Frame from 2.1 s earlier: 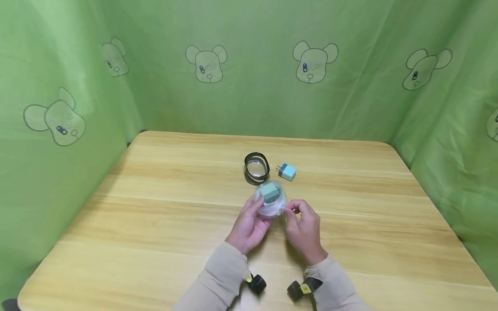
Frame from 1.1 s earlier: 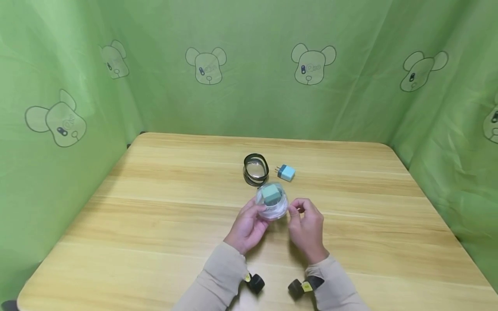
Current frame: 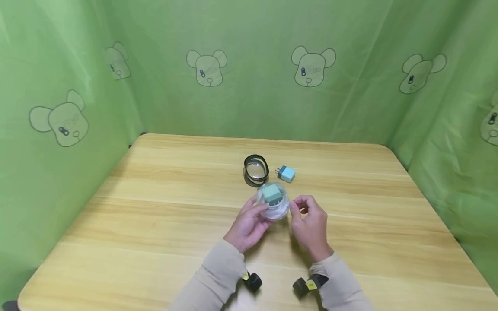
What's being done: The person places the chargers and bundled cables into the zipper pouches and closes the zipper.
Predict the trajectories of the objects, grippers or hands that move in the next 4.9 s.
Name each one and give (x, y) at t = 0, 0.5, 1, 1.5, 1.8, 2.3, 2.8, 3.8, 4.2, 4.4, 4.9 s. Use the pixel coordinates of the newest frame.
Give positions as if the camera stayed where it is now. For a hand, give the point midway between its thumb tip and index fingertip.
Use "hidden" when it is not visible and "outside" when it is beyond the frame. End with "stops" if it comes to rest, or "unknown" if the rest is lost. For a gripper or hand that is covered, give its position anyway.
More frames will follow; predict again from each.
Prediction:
clear round zipper pouch with green charger and white cable: (273, 202) (268, 199) (261, 198) (248, 196) (241, 195) (236, 194) (231, 195) stops
left hand: (279, 197) (274, 195) (266, 194) (255, 191) (248, 190) (243, 188) (238, 189) (233, 181) (233, 166) (242, 165) (258, 161)
right hand: (304, 202) (306, 199) (313, 192) (327, 188) (334, 185) (344, 185) unknown

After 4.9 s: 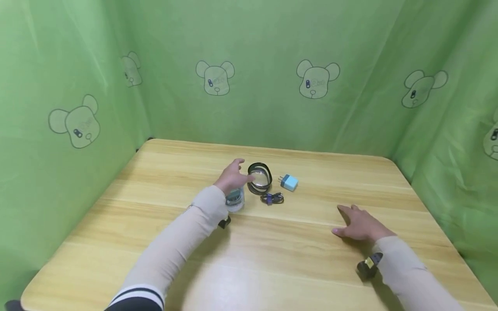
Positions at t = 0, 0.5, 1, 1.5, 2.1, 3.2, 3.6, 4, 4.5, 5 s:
black-rimmed transparent zipper pouch: (260, 178) (260, 178) (261, 177) (263, 179) (262, 174) (264, 173) (291, 195) (294, 197) (293, 197) (291, 178)
left hand: (262, 167) (276, 169) (278, 174) (277, 175) (275, 168) (273, 163) (276, 168) (292, 180) (293, 187) (292, 171)

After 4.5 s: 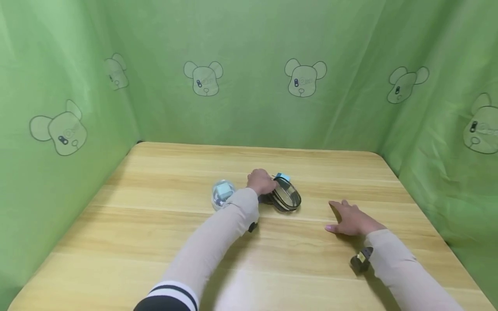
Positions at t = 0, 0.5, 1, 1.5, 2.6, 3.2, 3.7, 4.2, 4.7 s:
black-rimmed transparent zipper pouch: (285, 194) (282, 176) (273, 165) (266, 159) (256, 163) (251, 164) (245, 164) stops
left hand: (285, 185) (283, 169) (274, 165) (272, 163) (267, 159) (262, 160) (254, 160) (252, 162) (251, 164)
right hand: (337, 215) (338, 215) (337, 214) (337, 214) (337, 215) (330, 199) (317, 198) (304, 196) (295, 194)

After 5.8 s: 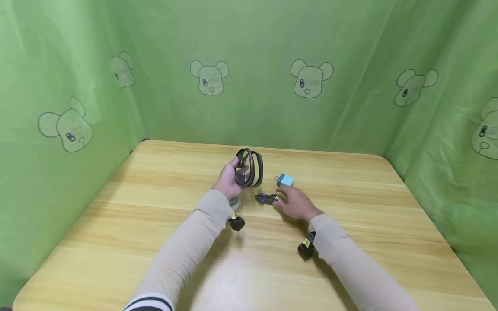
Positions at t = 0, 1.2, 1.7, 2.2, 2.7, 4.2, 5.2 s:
bundled black cable with blue tie: (267, 199) (269, 199) (274, 195) (279, 192) (284, 188) (287, 180) (286, 176)
right hand: (287, 195) (287, 201) (292, 195) (297, 194) (302, 190) (307, 184) (306, 178)

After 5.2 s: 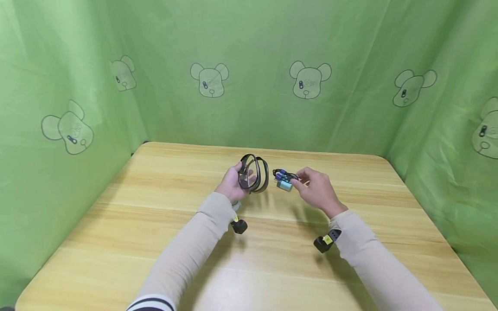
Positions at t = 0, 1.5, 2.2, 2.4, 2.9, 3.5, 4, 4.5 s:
right hand: (305, 179) (297, 176) stops

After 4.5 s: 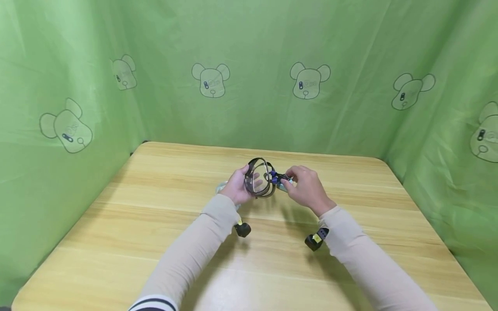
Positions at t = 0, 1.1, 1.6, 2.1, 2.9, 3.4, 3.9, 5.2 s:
bundled black cable with blue tie: (277, 178) (271, 178) (271, 178) (269, 180) (265, 184) (263, 184) stops
left hand: (265, 166) (269, 165) (273, 166) (275, 167) (271, 167) (270, 169) (266, 167) (266, 169)

